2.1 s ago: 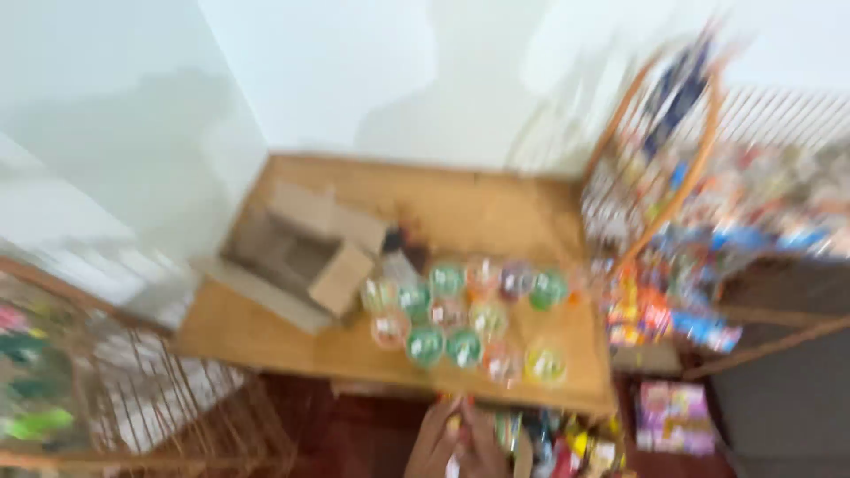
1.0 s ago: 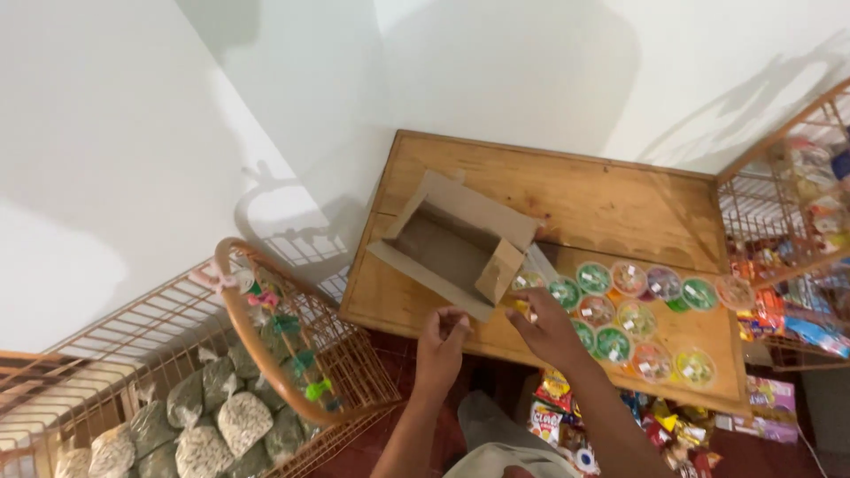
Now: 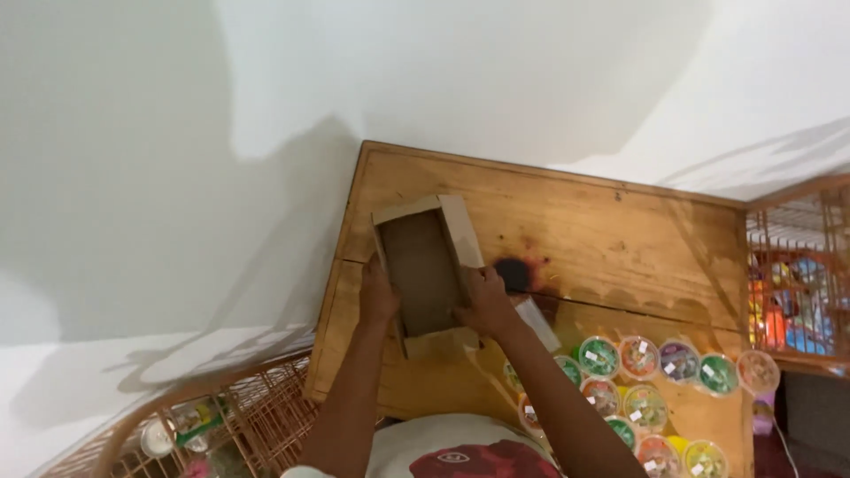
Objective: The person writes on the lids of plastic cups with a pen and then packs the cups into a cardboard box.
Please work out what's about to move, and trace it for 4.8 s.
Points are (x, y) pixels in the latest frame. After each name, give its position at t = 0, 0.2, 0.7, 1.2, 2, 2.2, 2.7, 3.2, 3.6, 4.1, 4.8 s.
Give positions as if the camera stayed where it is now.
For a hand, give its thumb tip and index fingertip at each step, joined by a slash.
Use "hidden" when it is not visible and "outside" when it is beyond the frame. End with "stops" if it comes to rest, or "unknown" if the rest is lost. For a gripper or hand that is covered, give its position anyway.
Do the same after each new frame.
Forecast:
open cardboard box: (425, 272) (436, 263) (431, 253) (440, 248) (468, 242) (468, 242) (468, 242) (469, 245) (473, 253) (471, 239) (471, 239)
yellow lidded cup: (511, 374) (511, 374) (511, 374) (511, 374) (511, 374) (525, 362) (485, 291) (438, 237) (414, 235) (418, 222) (418, 222)
orange lidded cup: (529, 413) (529, 413) (529, 413) (529, 413) (529, 413) (529, 413) (529, 413) (529, 413) (529, 413) (529, 413) (540, 399)
left hand: (389, 286)/(379, 251) (399, 256)/(391, 224) (414, 193)/(426, 164) (394, 188)/(391, 185) (523, 364)/(504, 360) (523, 362)/(509, 370) (470, 282)/(460, 295) (394, 241)/(379, 215) (387, 257)/(385, 228) (432, 238)/(419, 215) (540, 393)/(536, 381)
right hand: (455, 309)/(462, 267) (441, 334)/(469, 264) (452, 341)/(461, 268) (500, 295)/(499, 243) (545, 362)/(550, 352) (551, 366)/(556, 365) (528, 275)/(500, 275) (438, 243)/(452, 227) (409, 239)/(415, 221) (481, 272)/(483, 246) (570, 415)/(582, 406)

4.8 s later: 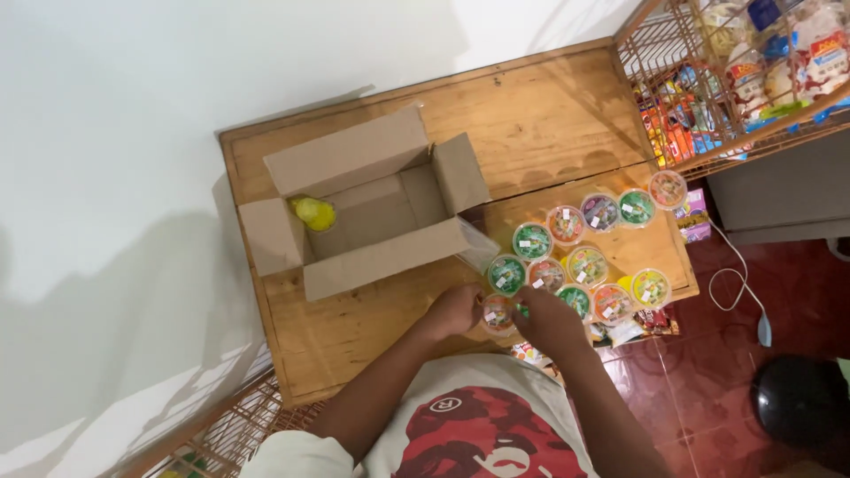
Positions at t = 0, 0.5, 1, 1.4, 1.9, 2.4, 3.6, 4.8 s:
orange lidded cup: (498, 313) (435, 266) (326, 231) (329, 238) (326, 232) (328, 239) (321, 230) (321, 230)
green lidded cup: (506, 275) (506, 275) (506, 275) (506, 275) (506, 275) (506, 275) (503, 266) (425, 233)
left hand: (487, 307)/(481, 299) (414, 259)/(415, 254) (291, 231)/(287, 224) (294, 243)/(288, 234) (287, 230)/(269, 214) (297, 236)/(282, 218) (482, 264)/(484, 248) (388, 235)/(391, 238)
right hand: (512, 313)/(521, 300) (445, 259)/(438, 258) (321, 219)/(323, 223) (322, 229)/(316, 229) (326, 230)/(323, 230) (336, 230)/(338, 238) (529, 243)/(534, 237) (432, 215)/(411, 220)

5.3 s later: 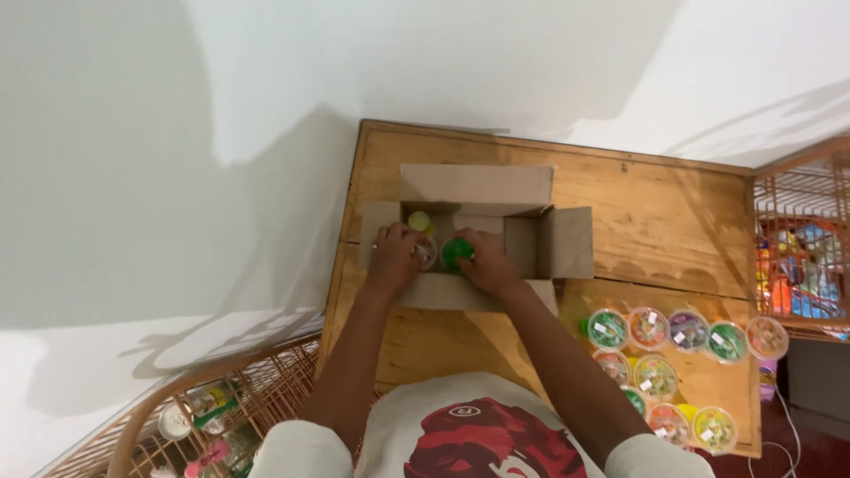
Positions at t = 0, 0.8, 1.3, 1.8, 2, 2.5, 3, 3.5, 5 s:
green lidded cup: (580, 400) (580, 400) (580, 400) (580, 400) (580, 400) (573, 389) (567, 345) (476, 222) (438, 207)
left hand: (417, 255)/(423, 240) (428, 263)/(424, 236) (431, 271)/(424, 240) (498, 279)/(492, 253) (577, 364)/(577, 347) (575, 398)/(570, 378) (560, 342)/(562, 333) (440, 216)/(436, 207) (472, 215)/(473, 200)
right hand: (460, 260)/(458, 234) (441, 266)/(450, 241) (446, 265)/(456, 240) (548, 292)/(560, 273) (627, 353)/(637, 343) (597, 423)/(600, 432) (590, 374)/(589, 380) (494, 226)/(492, 218) (500, 244)/(500, 240)

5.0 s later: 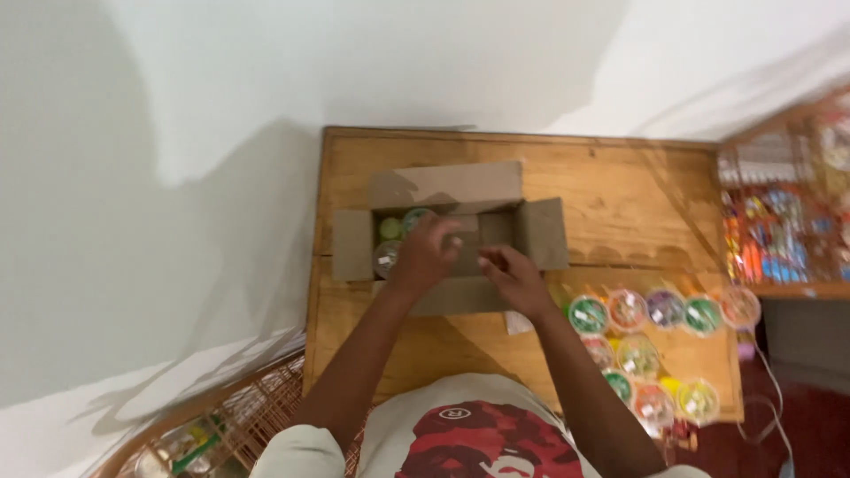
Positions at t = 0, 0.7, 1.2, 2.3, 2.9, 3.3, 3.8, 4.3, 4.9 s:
green lidded cup: (618, 388) (615, 389) (600, 399) (453, 217) (448, 218) (446, 207) stops
orange lidded cup: (596, 352) (596, 352) (596, 352) (596, 352) (596, 352) (596, 352) (590, 341) (578, 344) (499, 243)
left hand: (450, 236)/(449, 221) (606, 408)/(592, 391) (597, 400)/(584, 405) (423, 221)/(419, 205) (421, 229)/(422, 213) (516, 268)/(518, 256) (594, 363)/(580, 347) (571, 346)/(567, 352) (477, 253)/(479, 263)
right hand: (482, 260)/(481, 254) (655, 415)/(660, 416) (617, 422)/(639, 417) (452, 228)/(457, 199) (445, 230)/(454, 203) (524, 287)/(533, 270) (648, 382)/(655, 379) (598, 365)/(596, 373) (525, 249)/(522, 247)

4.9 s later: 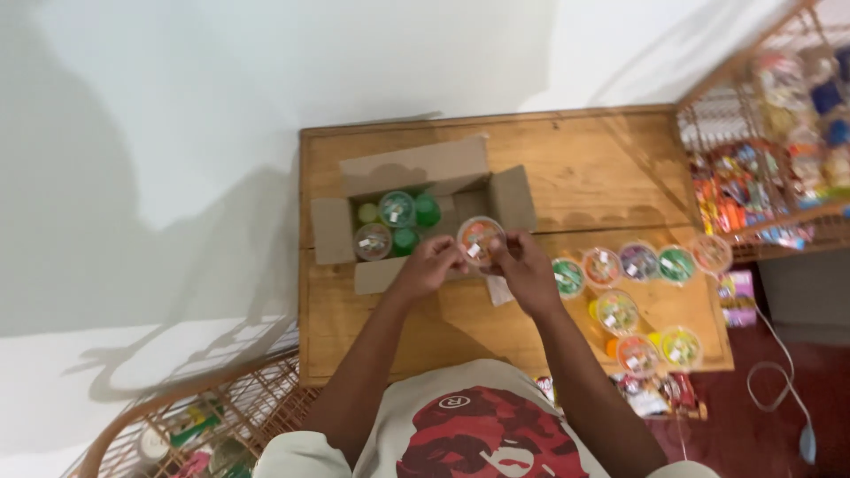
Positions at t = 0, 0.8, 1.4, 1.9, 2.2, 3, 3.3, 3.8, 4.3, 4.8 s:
orange lidded cup: (479, 240) (435, 238) (434, 238) (432, 235) (438, 237) stops
green lidded cup: (566, 276) (566, 276) (566, 276) (566, 276) (566, 276) (557, 296) (535, 260) (467, 226) stops
left hand: (457, 249)/(460, 259) (404, 244)/(403, 225) (406, 246)/(403, 225) (422, 236)/(415, 220) (515, 252)/(517, 244) (548, 297)/(540, 307) (505, 250)/(504, 264) (436, 234)/(439, 218) (432, 236)/(442, 225) (493, 248)/(496, 232)
right hand: (500, 240)/(498, 239) (438, 234)/(441, 228) (436, 230)/(440, 230) (444, 229)/(452, 216) (518, 258)/(523, 252) (566, 314)/(568, 306) (554, 284)/(558, 251) (469, 235)/(473, 211) (460, 240)/(461, 213) (500, 263)/(512, 236)

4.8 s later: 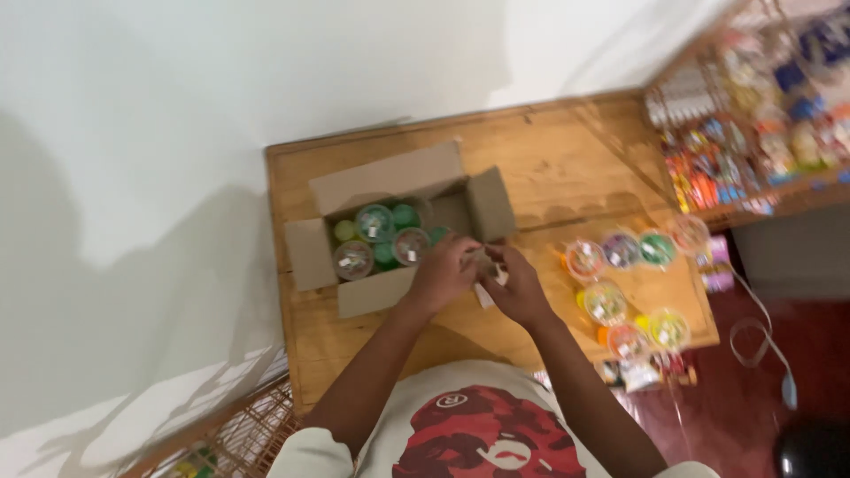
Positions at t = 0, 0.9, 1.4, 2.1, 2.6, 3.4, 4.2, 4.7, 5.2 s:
orange lidded cup: (627, 341) (597, 354) (544, 353) (533, 283) (458, 201) (434, 206) stops
yellow lidded cup: (604, 301) (604, 301) (604, 301) (604, 301) (604, 301) (604, 301) (610, 306) (553, 304) (492, 210)
left hand: (472, 263)/(472, 246) (590, 359)/(585, 359) (531, 361)/(540, 339) (527, 300)/(529, 286) (435, 210)/(431, 190) (422, 223)/(427, 208) (578, 317)/(573, 298) (542, 296)/(537, 290) (446, 216)/(451, 207)
right hand: (481, 276)/(489, 247) (600, 373)/(628, 369) (559, 352)/(561, 341) (555, 288)/(561, 272) (469, 206)/(468, 182) (447, 212)/(443, 189) (620, 312)/(642, 297) (564, 319)/(573, 303) (481, 227)/(488, 199)

